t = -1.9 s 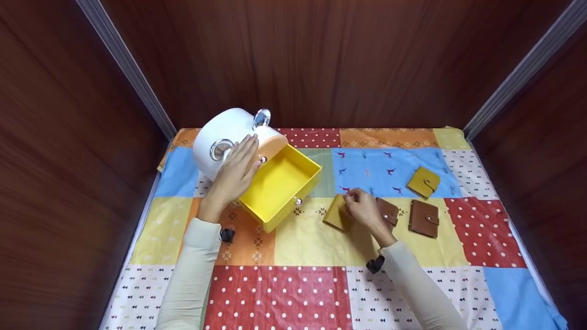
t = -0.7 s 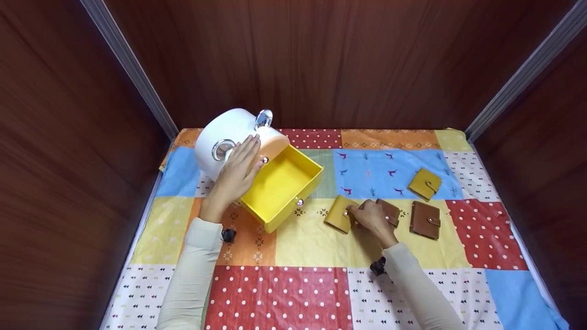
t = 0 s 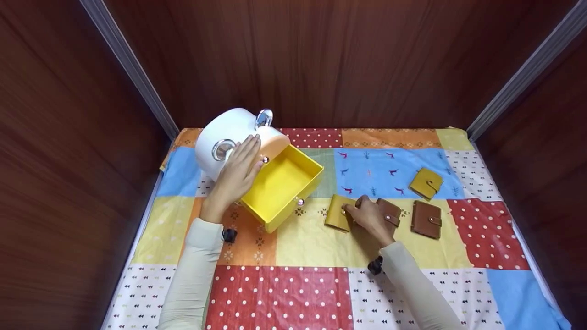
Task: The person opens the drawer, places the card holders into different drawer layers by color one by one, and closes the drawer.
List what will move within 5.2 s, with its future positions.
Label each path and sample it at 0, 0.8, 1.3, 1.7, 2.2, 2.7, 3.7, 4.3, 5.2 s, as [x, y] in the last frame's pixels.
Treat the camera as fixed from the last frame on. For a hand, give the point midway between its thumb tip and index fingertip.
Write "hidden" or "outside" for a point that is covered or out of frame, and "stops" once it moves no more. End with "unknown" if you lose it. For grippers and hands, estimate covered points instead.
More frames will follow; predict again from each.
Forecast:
yellow card holder: [340, 214] [341, 212] [343, 210] [345, 207] [347, 204] [348, 201] [351, 189] [351, 183] [350, 177]
right hand: [354, 204] [352, 203] [356, 198] [356, 198] [358, 195] [361, 188] [364, 179] [364, 173] [363, 166]

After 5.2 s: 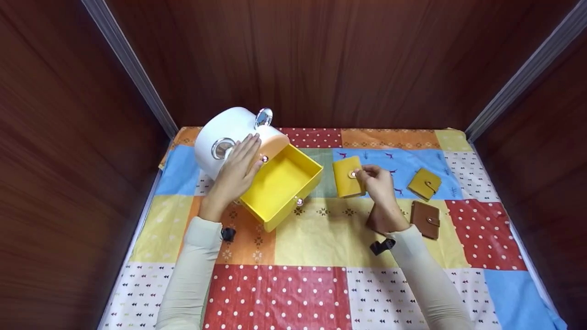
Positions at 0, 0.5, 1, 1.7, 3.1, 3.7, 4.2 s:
yellow card holder: [349, 177] [348, 173] [346, 170] [340, 163] [327, 159] [324, 160] [319, 160]
right hand: [361, 166] [361, 162] [359, 158] [353, 153] [341, 151] [337, 150] [332, 152]

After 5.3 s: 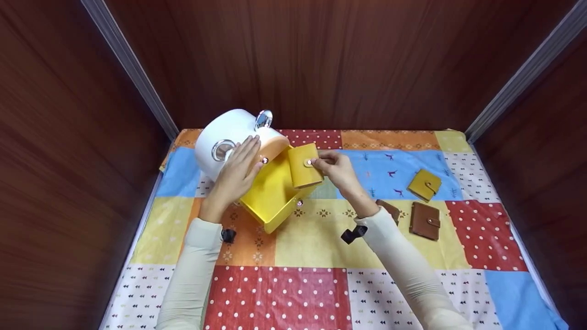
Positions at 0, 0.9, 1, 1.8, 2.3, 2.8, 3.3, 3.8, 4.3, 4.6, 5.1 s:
yellow card holder: [305, 165] [290, 169] [290, 169] [285, 174] [281, 178] [277, 181] [274, 183] [270, 184] [268, 186] stops
right hand: [317, 156] [302, 160] [301, 161] [297, 165] [291, 169] [287, 172] [284, 174] [280, 175] stops

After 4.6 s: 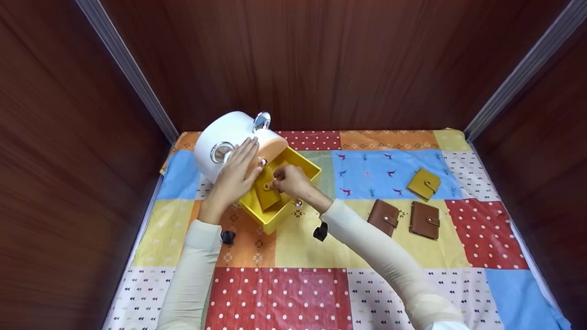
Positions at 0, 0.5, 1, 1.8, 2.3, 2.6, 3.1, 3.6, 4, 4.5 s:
right hand: [277, 178] [278, 180] [278, 180] [283, 177] [288, 171] [296, 165] [309, 161] [330, 154] [342, 151] [354, 150]

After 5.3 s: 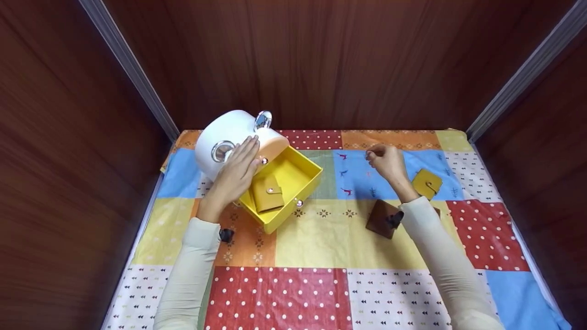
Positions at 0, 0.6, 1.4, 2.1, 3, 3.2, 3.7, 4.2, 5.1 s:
right hand: [372, 150] [385, 151] [397, 154] [412, 157] [429, 166] [432, 169] [436, 177] [437, 184] [434, 188]

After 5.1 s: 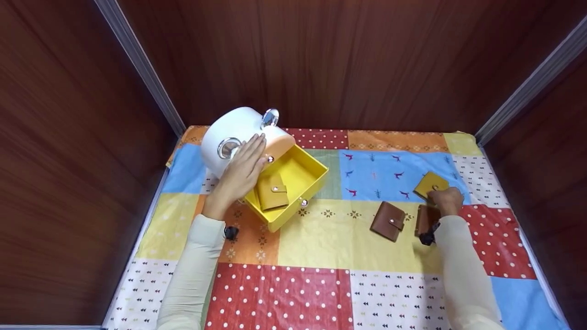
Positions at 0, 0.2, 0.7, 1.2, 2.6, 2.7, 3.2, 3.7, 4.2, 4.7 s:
right hand: [440, 192] [439, 192] [441, 191] [439, 190] [445, 187] [445, 187] [444, 187] [447, 185] [442, 182] [437, 179]

